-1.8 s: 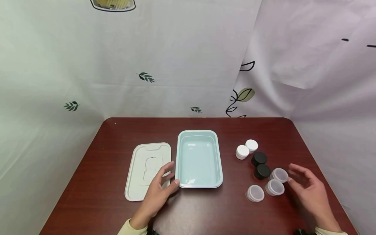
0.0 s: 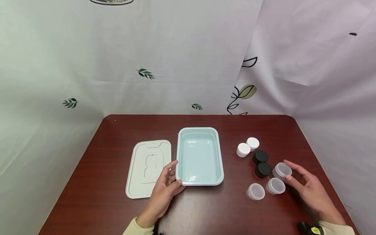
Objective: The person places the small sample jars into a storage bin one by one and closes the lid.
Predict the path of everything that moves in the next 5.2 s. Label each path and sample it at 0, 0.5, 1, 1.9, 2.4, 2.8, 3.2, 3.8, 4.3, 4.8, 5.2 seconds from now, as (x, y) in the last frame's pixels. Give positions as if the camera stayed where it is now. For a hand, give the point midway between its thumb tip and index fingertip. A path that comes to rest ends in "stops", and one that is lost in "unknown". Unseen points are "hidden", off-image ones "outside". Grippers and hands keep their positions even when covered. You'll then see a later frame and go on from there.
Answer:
clear plastic sample jar: (282, 171) (276, 158) (252, 142) (195, 136) (187, 141) (186, 143) stops
right hand: (285, 169) (281, 157) (254, 141) (195, 137) (187, 140) (187, 142) (186, 143) (186, 139) (191, 136) (229, 142) (266, 159)

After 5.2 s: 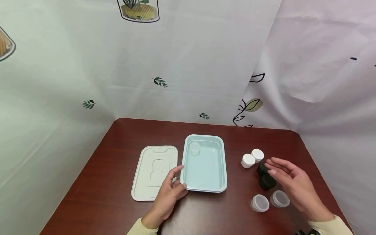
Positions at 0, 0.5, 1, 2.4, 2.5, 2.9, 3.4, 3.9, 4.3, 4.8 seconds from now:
clear plastic sample jar: (280, 199) (280, 199) (279, 199) (239, 156) (232, 156) (214, 154) (197, 155) (193, 157) stops
right hand: (271, 168) (285, 192) (282, 199) (241, 157) (233, 156) (214, 155) (197, 155) (192, 158) (192, 160) (194, 157)

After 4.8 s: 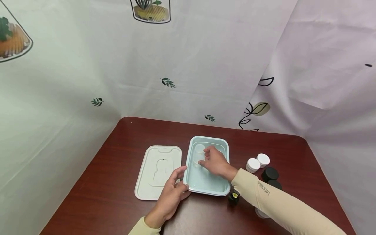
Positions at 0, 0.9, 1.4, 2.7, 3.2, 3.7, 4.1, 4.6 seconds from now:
clear plastic sample jar: (261, 214) (261, 214) (261, 214) (266, 208) (265, 209) (267, 197) (257, 178) (237, 163)
right hand: (199, 158) (235, 155) (278, 174) (267, 206) (264, 209) (266, 196) (256, 178) (234, 164)

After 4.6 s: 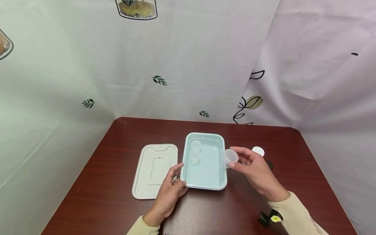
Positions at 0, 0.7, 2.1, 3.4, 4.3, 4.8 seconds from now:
clear plastic sample jar: (230, 158) (198, 163) (192, 168) stops
right hand: (228, 159) (196, 164) (188, 169) (234, 150) (277, 176) (270, 178)

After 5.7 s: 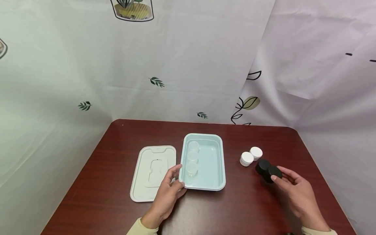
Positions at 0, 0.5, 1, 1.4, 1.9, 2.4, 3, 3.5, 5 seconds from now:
black sample jar: (273, 174) (254, 157) (216, 155) (200, 168) (194, 176) (192, 177) stops
right hand: (274, 173) (254, 154) (215, 154) (197, 168) (190, 178) (188, 180) (186, 181) (186, 180) (245, 143)

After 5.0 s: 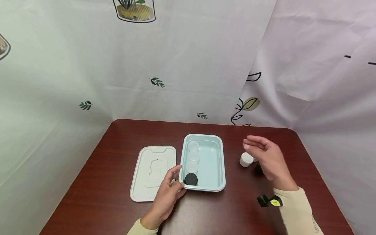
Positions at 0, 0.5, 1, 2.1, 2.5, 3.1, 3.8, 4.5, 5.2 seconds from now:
black sample jar: (258, 169) (258, 169) (258, 169) (263, 167) (266, 164) (252, 145) (217, 135) (206, 143) (202, 148)
right hand: (245, 144) (269, 151) (268, 157) (264, 166) (268, 162) (254, 141) (216, 132) (204, 141) (200, 149)

